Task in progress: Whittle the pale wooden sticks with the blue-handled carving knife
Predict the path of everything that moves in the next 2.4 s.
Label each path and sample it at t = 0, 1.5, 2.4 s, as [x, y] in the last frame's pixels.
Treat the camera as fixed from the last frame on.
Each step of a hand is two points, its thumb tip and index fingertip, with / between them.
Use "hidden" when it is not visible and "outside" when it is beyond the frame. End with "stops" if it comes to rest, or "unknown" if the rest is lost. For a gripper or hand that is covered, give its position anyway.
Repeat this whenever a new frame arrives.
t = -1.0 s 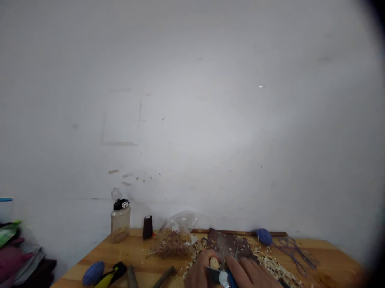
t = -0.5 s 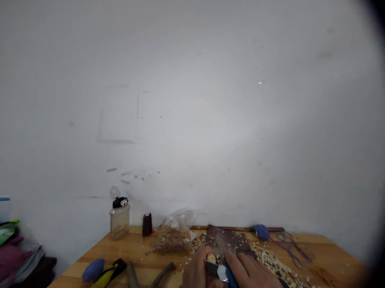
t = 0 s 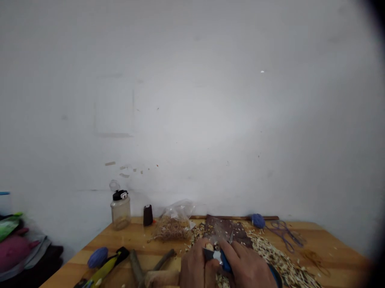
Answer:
pale forked wooden stick: [183, 275] [179, 262] [178, 261]
left hand: [213, 262]/[210, 244] [212, 253]/[210, 252] [213, 260]/[210, 257]

